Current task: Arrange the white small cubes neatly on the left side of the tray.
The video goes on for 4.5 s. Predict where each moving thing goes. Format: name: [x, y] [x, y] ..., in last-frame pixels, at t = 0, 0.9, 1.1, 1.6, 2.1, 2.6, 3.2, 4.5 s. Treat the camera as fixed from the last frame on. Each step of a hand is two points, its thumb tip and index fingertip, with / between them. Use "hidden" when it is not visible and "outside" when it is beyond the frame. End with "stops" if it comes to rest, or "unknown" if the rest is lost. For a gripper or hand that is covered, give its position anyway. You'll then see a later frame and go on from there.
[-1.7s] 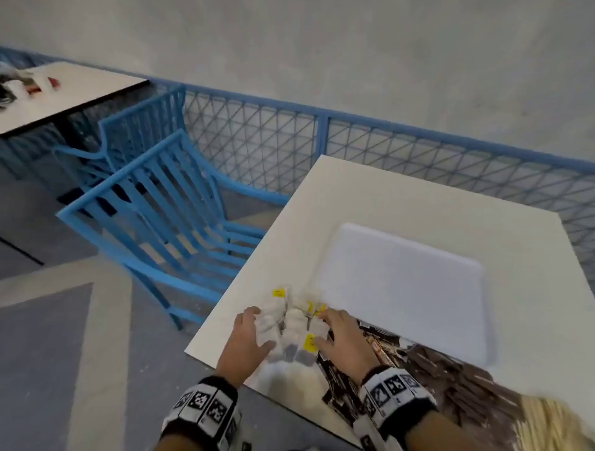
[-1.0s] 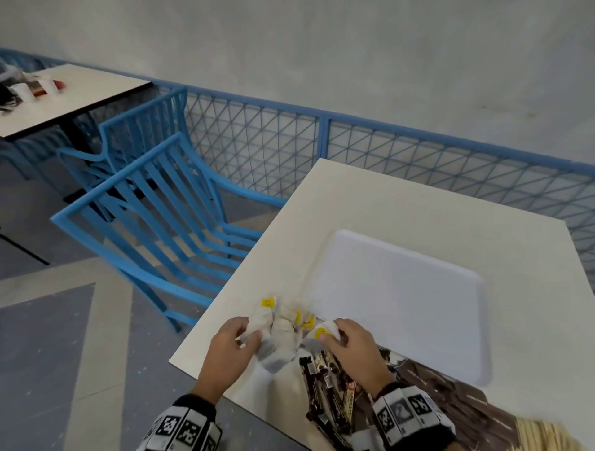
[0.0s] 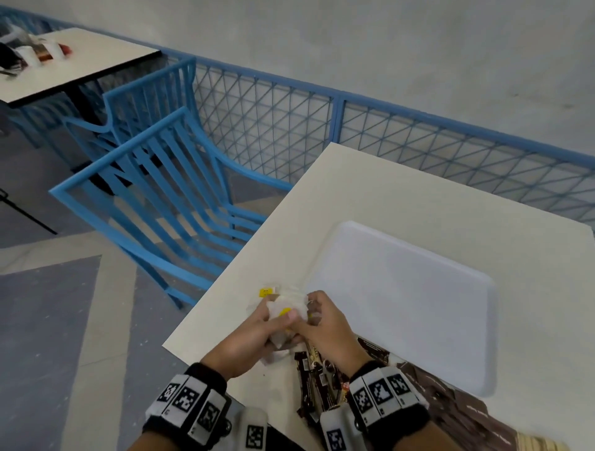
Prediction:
bunch of white tea bags: [286, 316] [216, 297] [230, 298] [272, 291] [282, 285] [275, 273] [275, 262] [296, 244]
white tea bag with yellow tag: hidden hidden hidden hidden [299, 313] [294, 302] [350, 278] [350, 227]
left hand: [296, 302]/[300, 300] [226, 290]/[231, 286] [241, 292]/[245, 289] [271, 271]/[281, 272] [288, 295]/[298, 279] [282, 286]/[290, 272] [279, 271]/[285, 260] [304, 260]/[306, 247]
right hand: [283, 316]/[298, 306] [282, 318]/[282, 307] [283, 310]/[284, 306] [285, 289]/[287, 287] [293, 276]/[303, 277] [297, 307]/[298, 308] [354, 280]/[355, 283] [351, 229]/[364, 227]

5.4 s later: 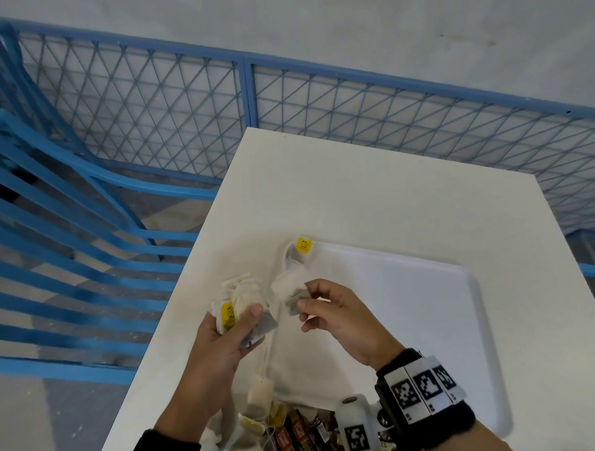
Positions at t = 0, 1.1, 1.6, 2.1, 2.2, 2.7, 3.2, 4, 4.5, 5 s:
white tea bag: [291, 291] [323, 244] [321, 245] stops
white tea bag: hidden hidden hidden hidden hidden [283, 307] [300, 257] [295, 256] stops
left hand: [258, 310]/[253, 287] [261, 315]/[259, 298] [260, 311]/[253, 294] [256, 304]/[258, 287] [256, 300]/[260, 285] [265, 310]/[263, 287] [249, 314]/[248, 293] [259, 316]/[257, 296] [272, 306]/[263, 289] [259, 310]/[261, 283]
right hand: [299, 304]/[293, 301] [313, 256]/[321, 250] [304, 254]/[300, 250] [270, 274]/[277, 303] [260, 304]/[272, 311] [285, 307]/[280, 298] [305, 266]/[304, 263] [301, 265]/[306, 266] [273, 299]/[273, 307] [284, 313]/[276, 308]

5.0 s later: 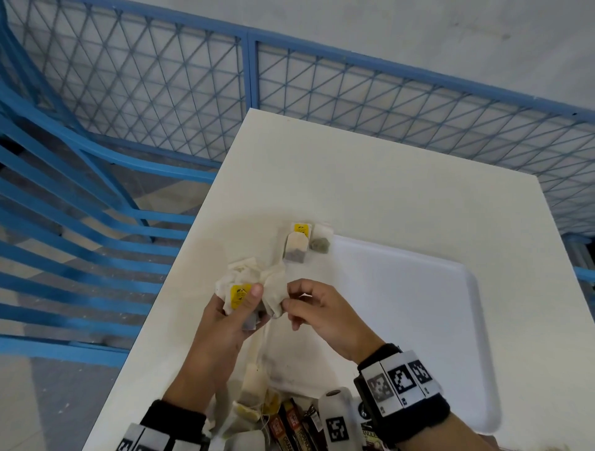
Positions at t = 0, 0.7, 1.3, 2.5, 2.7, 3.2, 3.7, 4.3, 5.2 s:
bunch of white tea bags: [241, 291] [238, 294] [241, 296] [244, 293] [235, 297] [238, 298] [243, 298] [253, 290] [252, 295]
white tea bag: [275, 293] [315, 265] [320, 239] [325, 242] stops
white tea bag: hidden hidden hidden [267, 286] [278, 287] [294, 256] stops
white tea bag with yellow tag: hidden hidden hidden hidden hidden hidden hidden [260, 300] [303, 300]
left hand: [263, 300]/[263, 272] [246, 290]/[245, 280] [248, 293]/[247, 286] [259, 289]/[261, 279] [251, 290]/[254, 283] [247, 296]/[254, 283] [251, 296]/[260, 285] [253, 282]/[266, 272] [263, 302]/[264, 279]
right hand: [283, 303]/[276, 298] [311, 282]/[311, 274] [316, 251]/[328, 242] [275, 294]/[277, 292] [285, 291]/[287, 289] [300, 263]/[313, 254] [297, 260]/[311, 253] [250, 318]/[275, 294] [303, 306]/[292, 305]

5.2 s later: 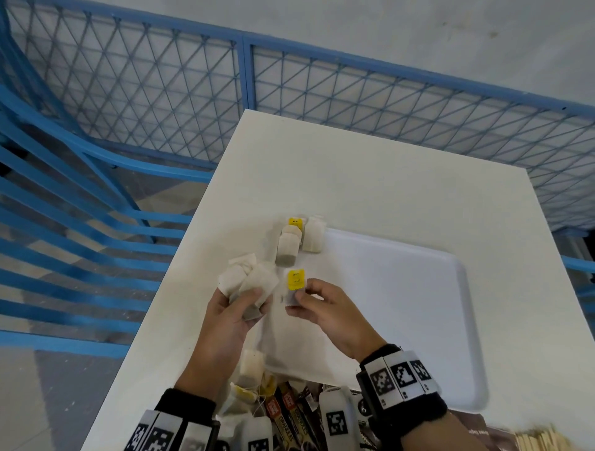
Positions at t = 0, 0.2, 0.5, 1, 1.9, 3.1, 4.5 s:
bunch of white tea bags: [247, 283] [244, 280] [245, 283] [248, 283] [255, 286] [252, 291] [236, 299]
white tea bag with yellow tag: [295, 285] [308, 268] [312, 245] [311, 243] stops
white tea bag: hidden hidden hidden hidden [292, 280] [308, 251] [309, 256]
left hand: [258, 289]/[258, 268] [254, 285]/[252, 264] [255, 286]/[255, 266] [257, 288]/[258, 269] [274, 291]/[276, 274] [258, 298]/[268, 286] [242, 304]/[251, 287]
right hand: [296, 293]/[286, 292] [310, 277]/[310, 271] [314, 259]/[326, 253] [312, 252]/[326, 248] [294, 282]/[299, 284] [310, 258]/[327, 236] [290, 273]/[302, 267]

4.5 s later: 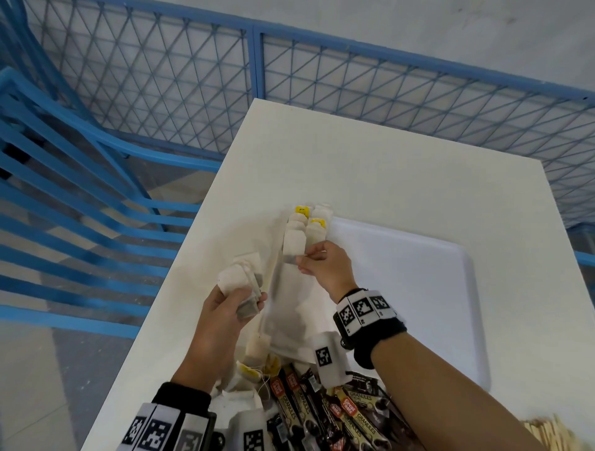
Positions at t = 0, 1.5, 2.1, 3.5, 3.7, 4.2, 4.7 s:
bunch of white tea bags: [243, 282] [249, 285] [258, 286] [259, 286] [256, 287] [245, 291] [243, 291]
white tea bag: hidden hidden hidden hidden [278, 275] [290, 265] [287, 262]
left hand: [249, 287]/[257, 271] [257, 288]/[265, 272] [265, 288]/[271, 273] [265, 289]/[272, 276] [266, 290]/[271, 274] [254, 290]/[257, 286] [253, 290]/[256, 283]
right hand: [296, 260]/[307, 254] [299, 249]/[313, 242] [291, 277]/[289, 275] [289, 269]/[286, 272] [280, 289]/[276, 285] [299, 275]/[302, 271] [295, 268]/[300, 268]

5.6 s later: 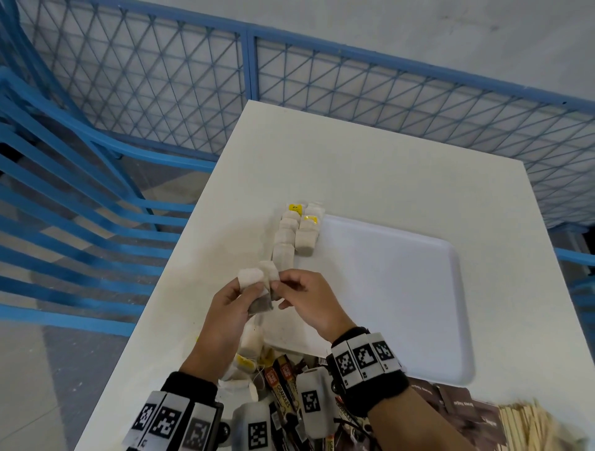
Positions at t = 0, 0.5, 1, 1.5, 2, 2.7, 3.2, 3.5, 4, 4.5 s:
bunch of white tea bags: [254, 287] [253, 287] [247, 290] [246, 290] [266, 286] hidden hidden hidden hidden hidden
white tea bag: [270, 274] [276, 277] [308, 250] [305, 247] [306, 240] stops
white tea bag: hidden hidden hidden hidden [264, 275] [299, 267] [305, 258] stops
white tea bag: hidden hidden hidden hidden hidden [270, 294] [280, 270] [279, 270] [282, 268] [284, 267]
left hand: [260, 284]/[269, 276] [262, 286]/[267, 279] [256, 289]/[260, 283] [250, 286]/[257, 279] [267, 288]/[276, 280] [268, 291]/[273, 285] [277, 268]/[277, 266] [276, 270]/[277, 258] [281, 268]/[277, 247] [277, 287]/[281, 287]
right hand: [273, 282]/[267, 281] [279, 290]/[280, 284] [315, 262]/[319, 254] [312, 258]/[322, 250] [272, 281]/[275, 278] [306, 268]/[306, 269] [310, 255]/[313, 256] [304, 266]/[318, 249] [306, 267]/[319, 244] [306, 265]/[320, 243]

